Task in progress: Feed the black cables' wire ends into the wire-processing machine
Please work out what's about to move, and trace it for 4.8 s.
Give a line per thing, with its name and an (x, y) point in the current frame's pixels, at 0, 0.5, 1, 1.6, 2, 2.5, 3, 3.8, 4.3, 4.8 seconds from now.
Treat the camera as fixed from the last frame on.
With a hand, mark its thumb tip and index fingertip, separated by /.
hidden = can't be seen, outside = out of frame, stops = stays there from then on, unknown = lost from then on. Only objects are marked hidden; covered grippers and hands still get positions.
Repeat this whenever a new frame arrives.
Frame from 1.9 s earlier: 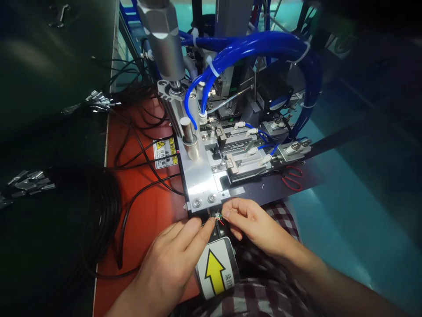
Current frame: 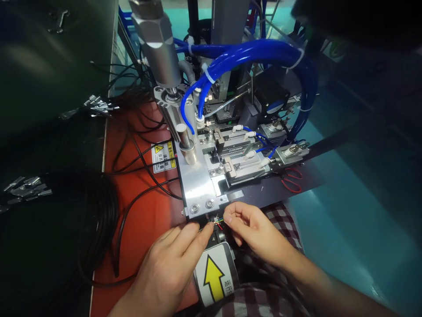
right hand: (222, 215)/(226, 226) (228, 219)/(227, 228) (227, 216)/(226, 226) (227, 216)/(225, 225) (228, 217)/(228, 228) (227, 224)/(227, 232) (225, 219)/(226, 228) (220, 216)/(225, 226) (223, 216)/(226, 226) (226, 217)/(227, 226)

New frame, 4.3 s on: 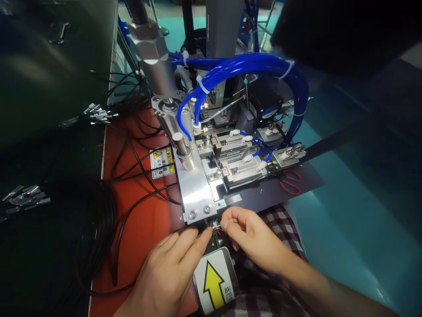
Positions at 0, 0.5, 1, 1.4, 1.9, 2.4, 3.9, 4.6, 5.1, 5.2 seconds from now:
black cable with stripped wire ends: (111, 291) (111, 292) (110, 292) (111, 292) (111, 291) (112, 291) (107, 297) (104, 302) (106, 299) (106, 298)
left hand: (193, 249)/(210, 232) (191, 249)/(211, 231) (193, 250)/(212, 231) (194, 251)/(213, 230) (194, 251)/(211, 231) (193, 253)/(211, 231) (196, 251)/(210, 231) (184, 256)/(208, 229) (191, 250)/(210, 230) (190, 251)/(210, 229)
right hand: (222, 221)/(225, 231) (225, 221)/(227, 231) (226, 223)/(226, 232) (226, 222)/(226, 232) (226, 222)/(226, 232) (226, 222)/(227, 233) (222, 232)/(221, 239) (216, 219)/(223, 229) (219, 215)/(223, 230) (219, 215)/(223, 230)

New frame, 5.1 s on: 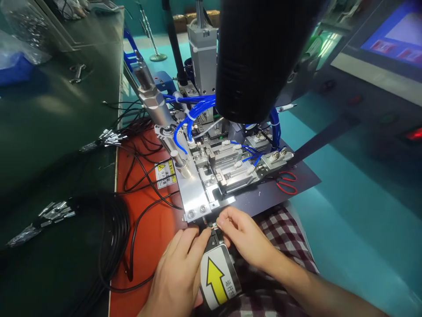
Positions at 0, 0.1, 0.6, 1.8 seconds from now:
left hand: (195, 249)/(210, 231) (194, 250)/(210, 230) (195, 250)/(211, 230) (178, 272)/(190, 240)

